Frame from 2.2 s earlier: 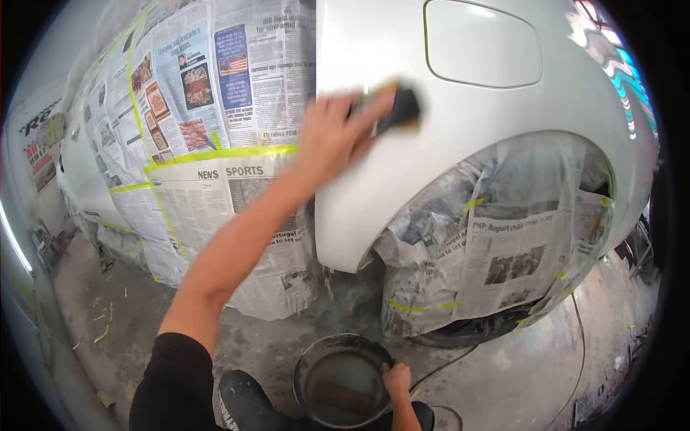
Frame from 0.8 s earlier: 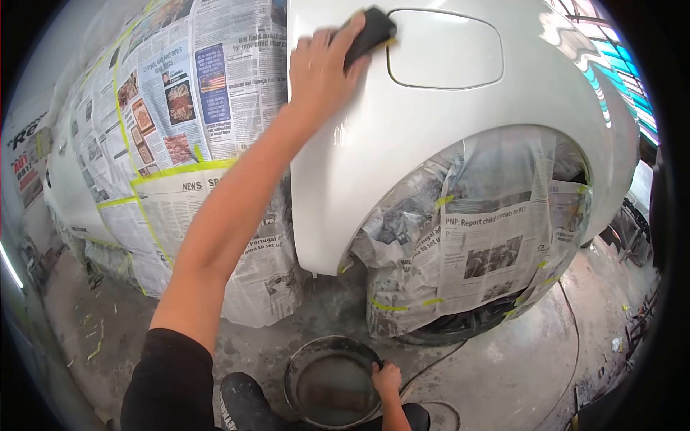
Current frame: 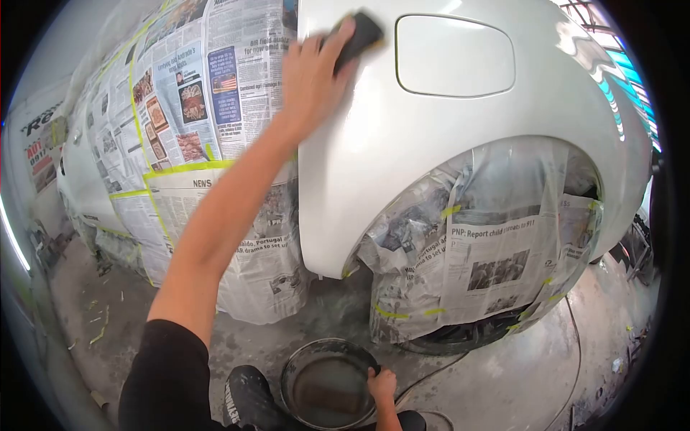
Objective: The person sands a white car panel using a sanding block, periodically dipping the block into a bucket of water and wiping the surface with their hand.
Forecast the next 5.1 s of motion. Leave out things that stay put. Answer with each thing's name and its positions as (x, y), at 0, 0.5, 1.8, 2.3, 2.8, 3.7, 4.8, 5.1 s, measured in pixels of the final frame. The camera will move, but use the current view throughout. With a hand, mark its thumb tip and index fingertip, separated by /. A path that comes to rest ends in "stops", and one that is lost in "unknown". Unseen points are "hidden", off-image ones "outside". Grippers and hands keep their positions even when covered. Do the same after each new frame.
black and yellow sanding block: (347, 47) (349, 149) (376, 100) (395, 109) (415, 125) (385, 153) (340, 108) (327, 146)
left hand: (348, 60)/(348, 25) (352, 148)/(358, 117) (376, 118)/(386, 81) (384, 136)/(405, 102) (393, 140)/(430, 121) (379, 149)/(412, 137) (346, 140)/(334, 103) (335, 167)/(324, 133)

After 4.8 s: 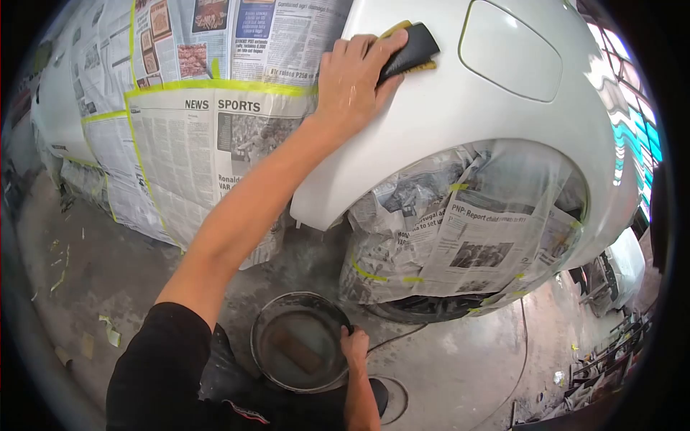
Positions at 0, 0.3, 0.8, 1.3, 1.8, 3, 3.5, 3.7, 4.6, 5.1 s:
black and yellow sanding block: (399, 55) (370, 90) (352, 225) (356, 241) (356, 115) (417, 83) (439, 27) (390, 102) (501, 106) (510, 106)
left hand: (392, 89)/(397, 48) (370, 113)/(375, 75) (350, 245)/(350, 208) (300, 257)/(309, 235) (297, 312)/(299, 289) stops
right hand: (343, 327)/(351, 329) (343, 328)/(353, 329) (344, 279)/(366, 272) (342, 243)/(381, 235) (366, 125)/(354, 84) (413, 95)/(431, 50) (422, 47)/(433, 11) (393, 104)/(409, 66) (471, 105)/(515, 90) (490, 95)/(536, 100)

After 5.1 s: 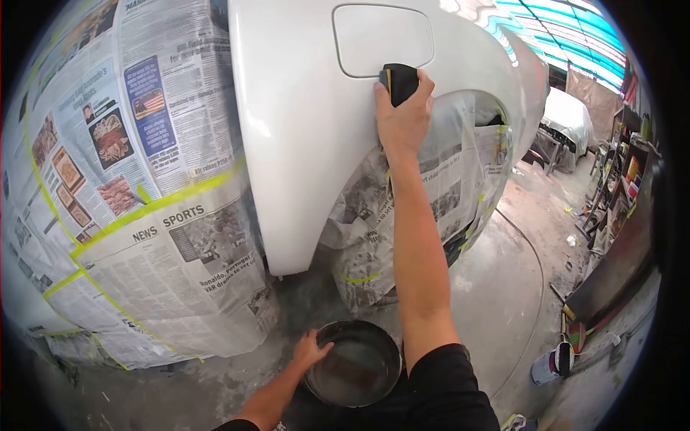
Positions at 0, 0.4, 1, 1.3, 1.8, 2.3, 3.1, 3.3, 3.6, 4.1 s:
black and yellow sanding block: (402, 88) (337, 105) (291, 46) (266, 144) (338, 331) (348, 322) (369, 305) (375, 300) (358, 78) outside
left hand: (332, 344)/(316, 330) (333, 344)/(316, 329) (331, 344)/(315, 332) (330, 344)/(315, 331) (325, 337)/(313, 333) (323, 333)/(314, 333) (335, 345)/(326, 341) (265, 159)/(268, 160) outside outside
right hand: (382, 89)/(421, 70) (326, 113)/(328, 75) (280, 77)/(279, 44) (268, 143)/(245, 123) (330, 337)/(323, 309) (333, 371)/(340, 362) (364, 334)/(369, 353) (364, 294)/(376, 299) (328, 76)/(375, 75) outside

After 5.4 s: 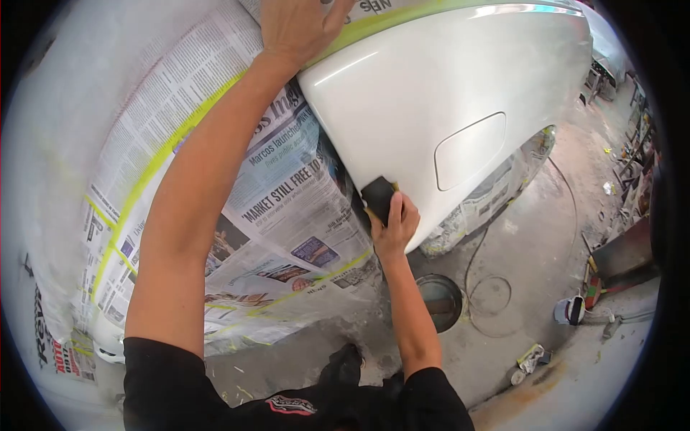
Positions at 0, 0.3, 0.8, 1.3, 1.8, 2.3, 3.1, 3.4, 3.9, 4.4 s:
black and yellow sanding block: (384, 203) (372, 164) (382, 199) (378, 193) (394, 127) (464, 87) (452, 58) (414, 96) (450, 130) (440, 122)
right hand: (370, 196)/(397, 178) (363, 181)/(381, 155) (375, 197)/(380, 178) (368, 196)/(377, 174) (380, 143)/(410, 114) (436, 94)/(479, 87) (424, 68)/(469, 53) (401, 100)/(446, 78) (423, 131)/(470, 125) (410, 133)/(451, 118)

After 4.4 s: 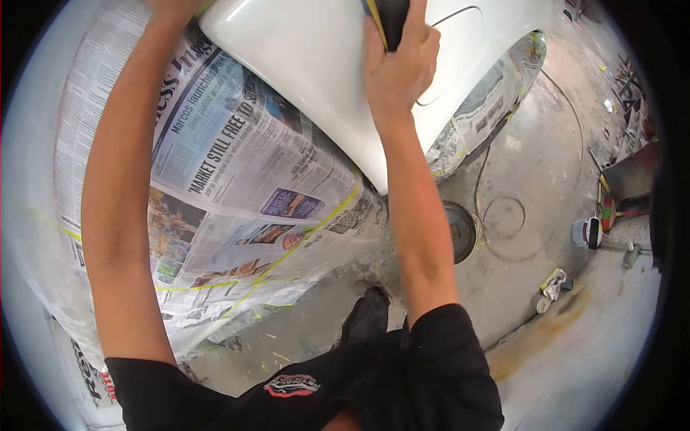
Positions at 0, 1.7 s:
black and yellow sanding block: (391, 19) (359, 88)
right hand: (356, 41)/(404, 11) (332, 111)/(377, 81)

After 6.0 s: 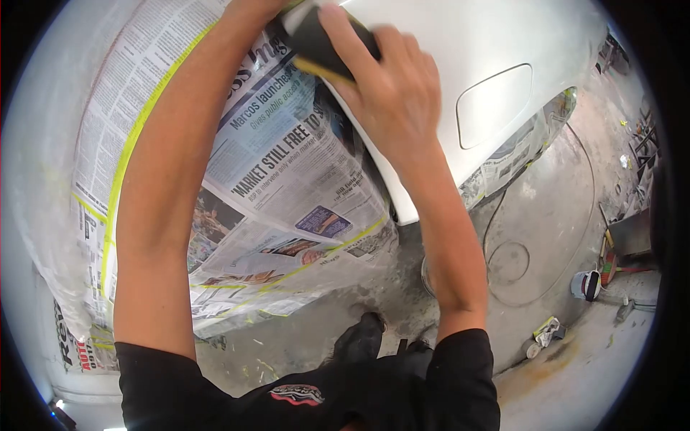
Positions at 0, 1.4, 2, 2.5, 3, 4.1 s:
black and yellow sanding block: (336, 47) (374, 115) (441, 64) (466, 84) (407, 165) (435, 158)
right hand: (334, 66)/(322, 15) (357, 128)/(369, 85) (419, 67)/(470, 43) (438, 83)/(492, 80) (387, 163)/(437, 158) (416, 156)/(462, 157)

